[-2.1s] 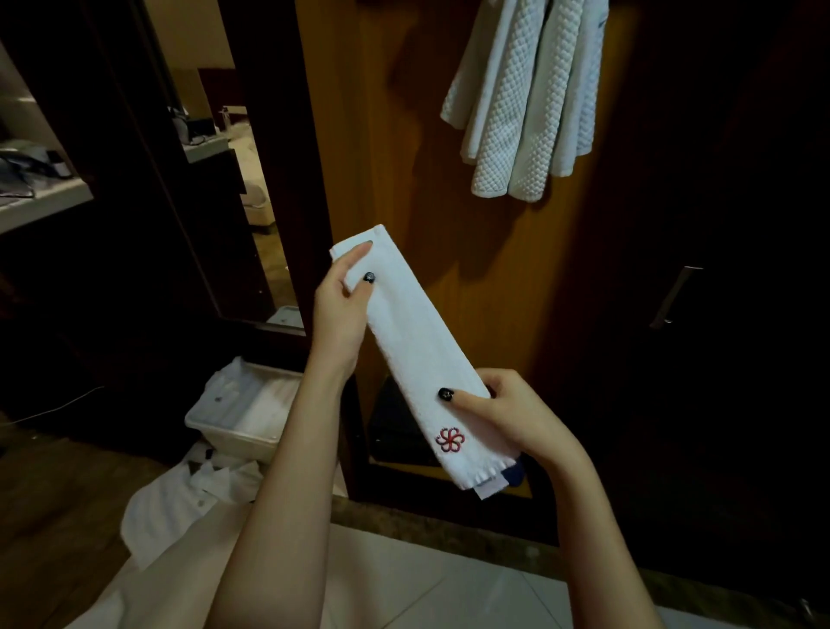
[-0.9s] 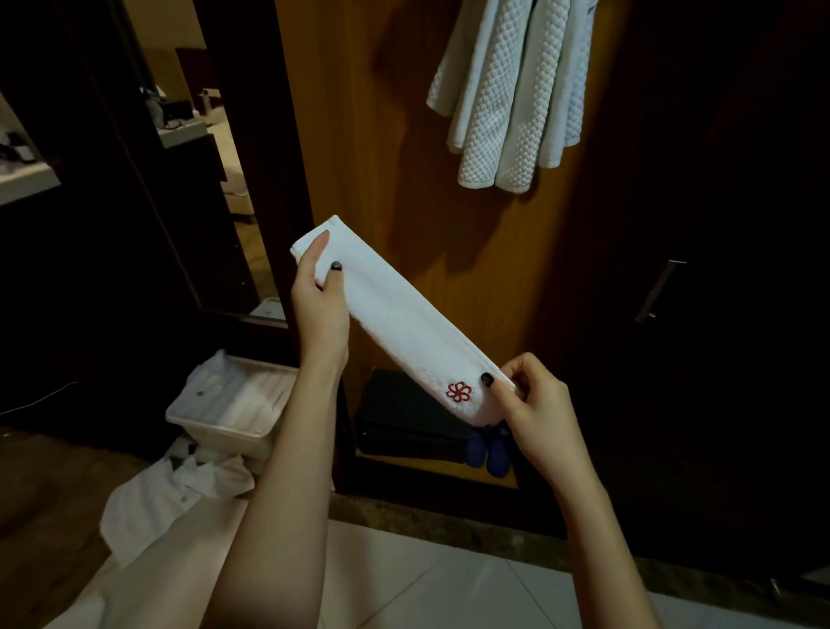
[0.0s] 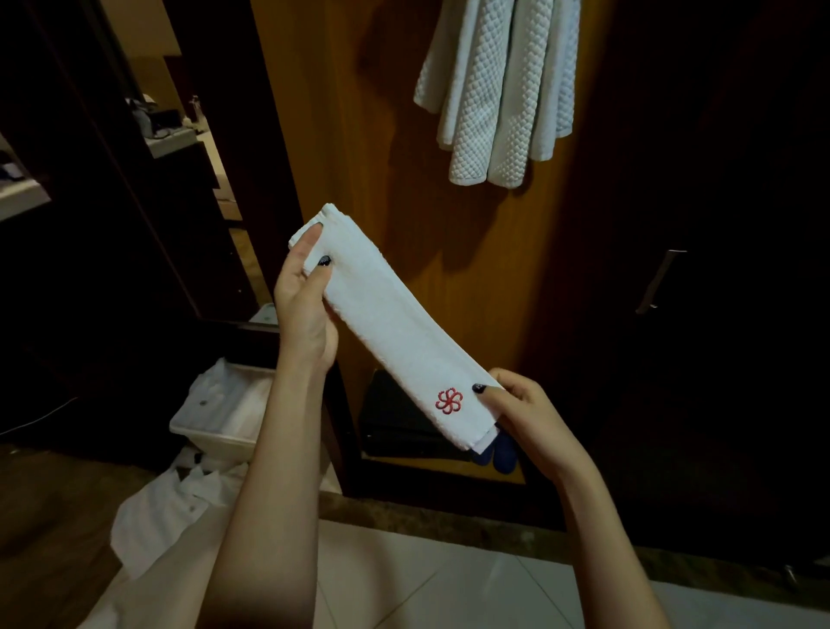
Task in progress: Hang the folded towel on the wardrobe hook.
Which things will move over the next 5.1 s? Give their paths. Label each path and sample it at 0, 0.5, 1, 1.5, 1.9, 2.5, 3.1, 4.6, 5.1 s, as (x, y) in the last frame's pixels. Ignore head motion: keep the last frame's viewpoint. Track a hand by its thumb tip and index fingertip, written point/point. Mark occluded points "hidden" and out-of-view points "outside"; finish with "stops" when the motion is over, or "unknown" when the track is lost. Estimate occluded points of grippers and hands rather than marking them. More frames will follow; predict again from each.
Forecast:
white washcloth with red flower logo: (394, 329) (454, 286) (523, 72) outside outside outside outside hidden hidden
left hand: (333, 265)/(320, 229) (373, 249)/(375, 223) (418, 63)/(421, 29) outside outside outside outside (245, 194)/(239, 146) (53, 376)/(50, 344)
right hand: (470, 387)/(472, 400) (564, 329)/(542, 319) (633, 85)/(638, 44) outside outside outside outside (309, 191)/(307, 152) (149, 353)/(152, 327)

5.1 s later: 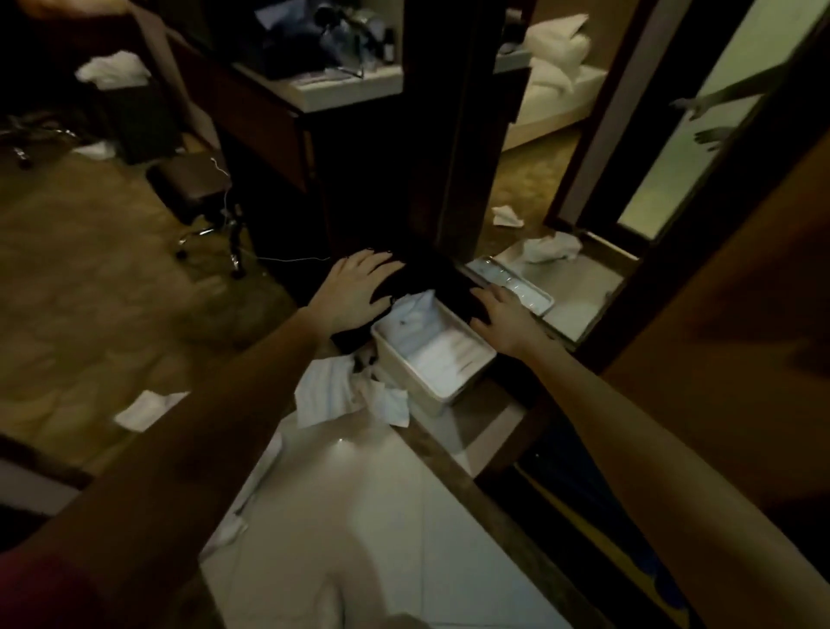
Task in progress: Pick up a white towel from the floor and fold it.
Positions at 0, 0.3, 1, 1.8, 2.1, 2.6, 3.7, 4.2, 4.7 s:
white washcloth with red flower logo: (411, 319) (411, 319) (411, 319) (409, 313) (413, 308) (386, 308) (620, 518) outside outside
left hand: (389, 299)/(396, 264) (365, 299)/(372, 274) (399, 315)/(399, 306) (396, 333)/(392, 331) (389, 314)/(387, 313) (366, 263)/(365, 262) (629, 435)/(646, 436) outside outside
right hand: (469, 319)/(477, 288) (429, 313)/(442, 295) (431, 304)/(434, 298) (422, 315)/(421, 317) (437, 311)/(430, 311) (446, 283)/(445, 285) (778, 575)/(770, 571) outside outside

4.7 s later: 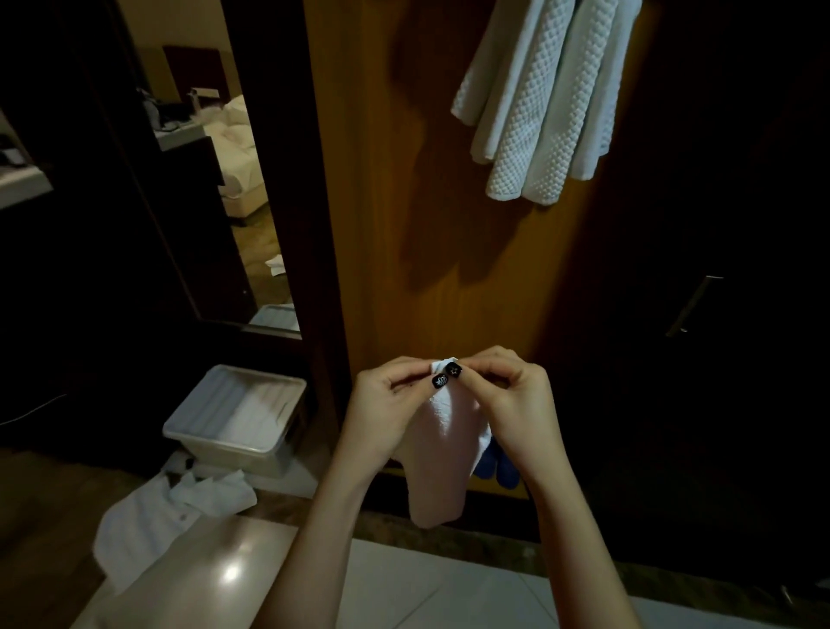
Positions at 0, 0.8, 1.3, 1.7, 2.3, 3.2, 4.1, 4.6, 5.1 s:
white washcloth with red flower logo: (444, 447) (420, 407) (443, 436) (472, 421) (461, 441) (486, 417) (478, 427) (476, 420) (474, 414)
left hand: (439, 377)/(449, 360) (392, 341)/(404, 333) (388, 347)/(400, 350) (428, 357)/(427, 358) (412, 356)/(418, 348) (415, 336)/(421, 324) (492, 342)/(482, 317) unknown
right hand: (452, 368)/(447, 368) (450, 403)/(470, 421) (494, 372)/(518, 376) (528, 363)/(543, 383) (507, 385)/(521, 398) (544, 347)/(558, 361) (490, 343)/(512, 338) unknown

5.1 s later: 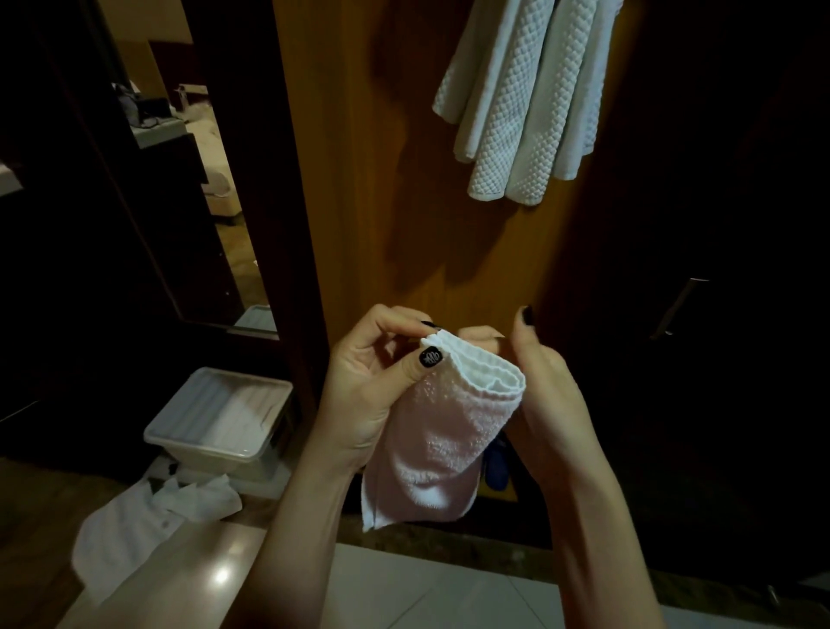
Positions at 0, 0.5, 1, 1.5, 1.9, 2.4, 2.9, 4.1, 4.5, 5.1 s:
white washcloth with red flower logo: (434, 434) (427, 442) (414, 439) (453, 412) (464, 379) (472, 348) (472, 324) (493, 309) (486, 323) (502, 342)
left hand: (454, 352)/(435, 335) (435, 349)/(425, 343) (420, 343)/(415, 336) (445, 352)/(429, 357) (419, 323)/(432, 352) (432, 343)/(433, 332) (453, 334)/(435, 347) (420, 382)/(414, 351) (471, 388)/(472, 366) (487, 392)/(481, 415)
right hand: (502, 306)/(440, 357) (453, 348)/(436, 334) (427, 378)/(461, 383) (478, 317)/(501, 324) (508, 261)/(524, 261) (501, 239)/(523, 246) (524, 210)/(546, 221) (571, 206)/(588, 215) (532, 200)/(551, 206) (522, 206)/(543, 207)

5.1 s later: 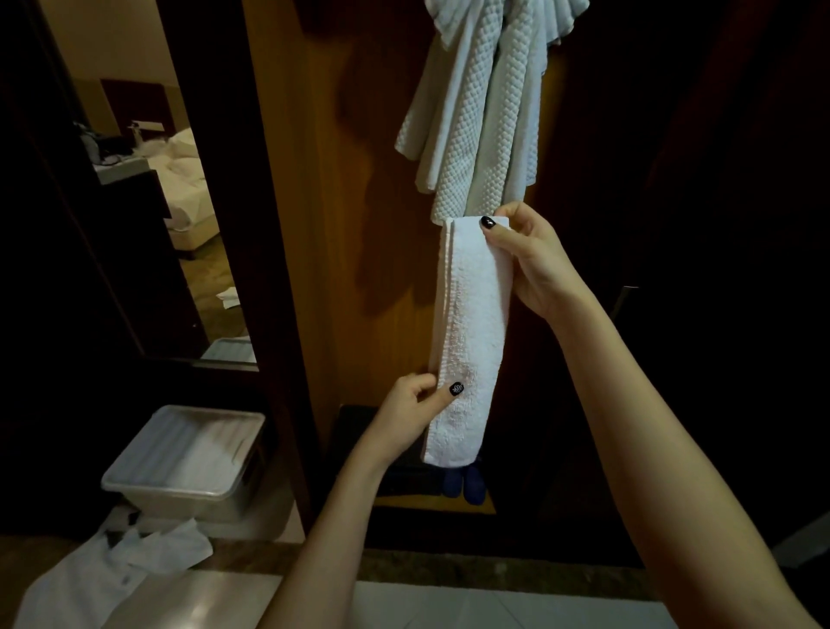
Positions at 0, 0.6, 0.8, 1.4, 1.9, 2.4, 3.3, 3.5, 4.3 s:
white washcloth with red flower logo: (469, 340) (470, 354) (468, 341) (476, 169) outside outside outside outside outside
left hand: (460, 385)/(456, 406) (422, 395)/(434, 372) (409, 388)/(428, 371) (392, 178)/(401, 167) outside outside outside outside outside
right hand: (477, 226)/(494, 227) (528, 248)/(540, 250) (551, 270)/(528, 255) (581, 160)/(573, 132) outside outside outside outside outside

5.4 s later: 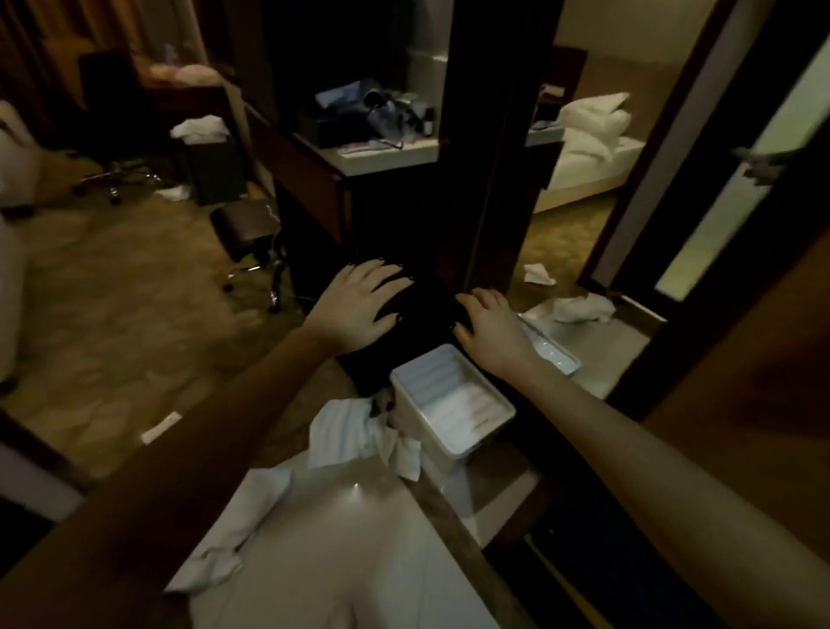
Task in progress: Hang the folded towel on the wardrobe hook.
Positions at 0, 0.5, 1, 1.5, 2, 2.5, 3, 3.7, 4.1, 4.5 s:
white washcloth: (396, 447) (396, 447) (396, 447) (396, 447) (380, 430) (382, 367) (412, 326) (638, 608) outside outside
left hand: (396, 316)/(405, 277) (351, 337)/(359, 316) (361, 395)/(362, 379) (373, 427)/(375, 413) (367, 420)/(365, 418) (377, 342)/(376, 342) (415, 285)/(404, 287) (648, 521)/(639, 526) outside outside
right hand: (456, 322)/(460, 292) (401, 341)/(407, 324) (391, 407)/(395, 397) (383, 428)/(391, 419) (389, 425)/(388, 430) (407, 349)/(406, 354) (459, 299)/(454, 305) (770, 568)/(774, 585) outside outside

